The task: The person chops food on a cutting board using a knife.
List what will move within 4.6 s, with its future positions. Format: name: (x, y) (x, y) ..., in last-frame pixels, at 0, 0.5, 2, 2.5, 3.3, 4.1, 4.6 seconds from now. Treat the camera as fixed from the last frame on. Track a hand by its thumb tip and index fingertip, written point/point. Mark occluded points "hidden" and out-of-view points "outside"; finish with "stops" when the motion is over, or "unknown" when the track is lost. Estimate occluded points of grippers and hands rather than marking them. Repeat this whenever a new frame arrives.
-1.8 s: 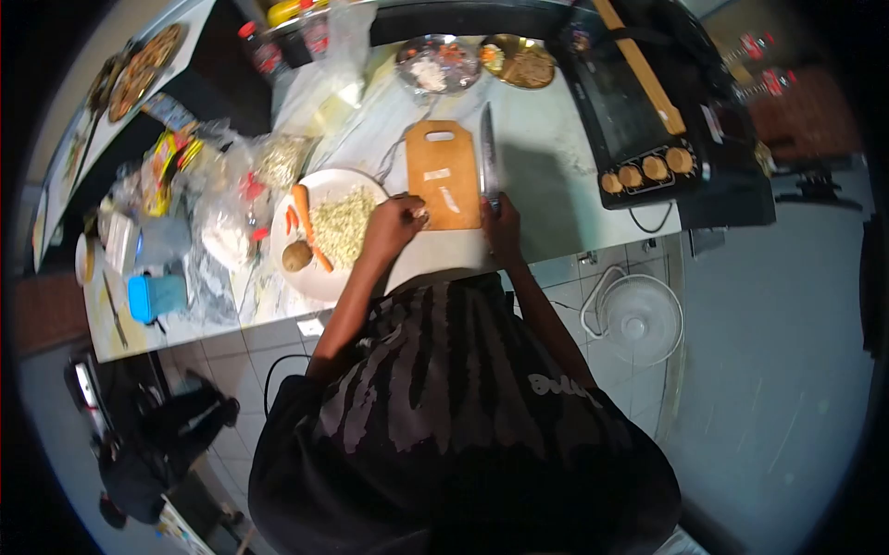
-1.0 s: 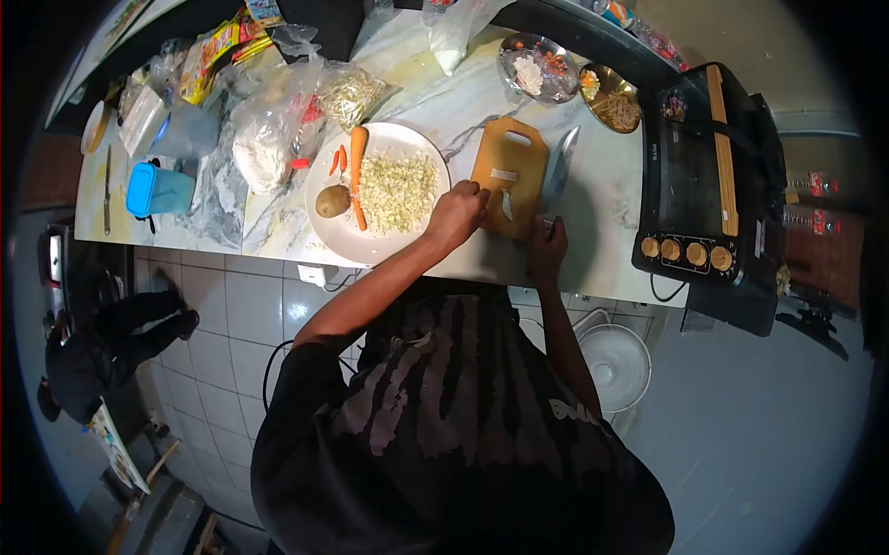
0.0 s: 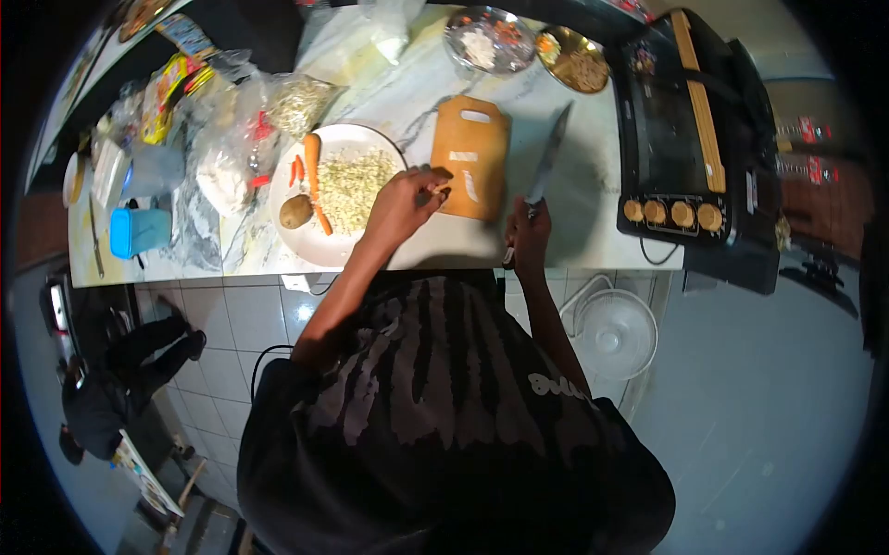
large kitchen knife: (546, 164) (532, 170) (511, 155) (492, 197) (492, 203) (487, 197) (476, 187)
left hand: (442, 194)/(443, 177) (473, 182)/(462, 176) (464, 190)/(468, 174) (467, 208)/(469, 190) stops
right hand: (517, 194)/(517, 202) (502, 209)/(504, 216) (499, 197)/(508, 197) (521, 257)/(516, 222) (526, 253)/(516, 223) (530, 255)/(516, 218) (508, 241)/(496, 203)

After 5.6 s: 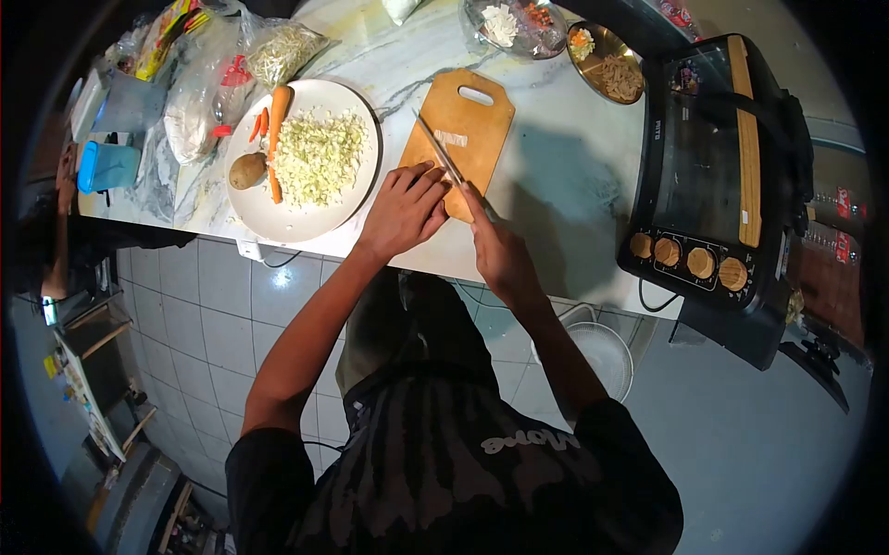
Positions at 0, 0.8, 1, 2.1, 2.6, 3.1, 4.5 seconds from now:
large kitchen knife: (450, 164) (470, 127) (462, 129) (472, 145) (475, 157) (491, 251) (489, 234)
pale cabbage strip: (446, 179) (455, 178) (453, 179) (452, 188) (457, 202) hidden hidden
left hand: (439, 201)/(447, 180) (438, 177)/(444, 165) (441, 178)/(442, 168) (449, 189)/(454, 179) (450, 214)/(460, 190) (454, 219)/(472, 202) (457, 216)/(472, 191)
right hand: (476, 230)/(468, 188) (456, 185)/(475, 183) (456, 183)/(475, 174) (477, 198)/(485, 197) (480, 199)/(492, 194) (489, 316)/(500, 277) (498, 317)/(507, 264)

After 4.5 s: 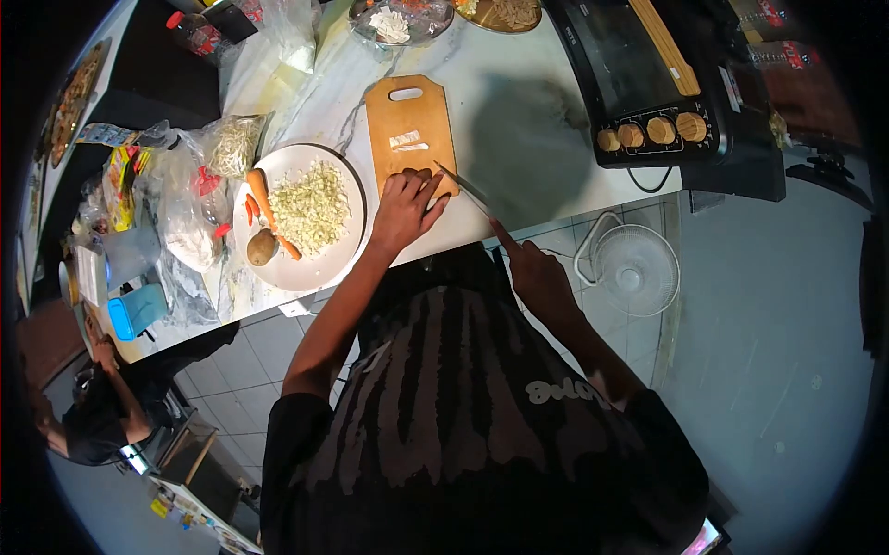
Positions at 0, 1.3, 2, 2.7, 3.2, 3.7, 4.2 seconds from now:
left hand: (442, 196)/(442, 170) (435, 178)/(433, 173) (435, 178)/(434, 171) (432, 178)/(430, 173) stops
right hand: (515, 258)/(498, 213) (506, 268)/(493, 227) (500, 265)/(490, 223) stops

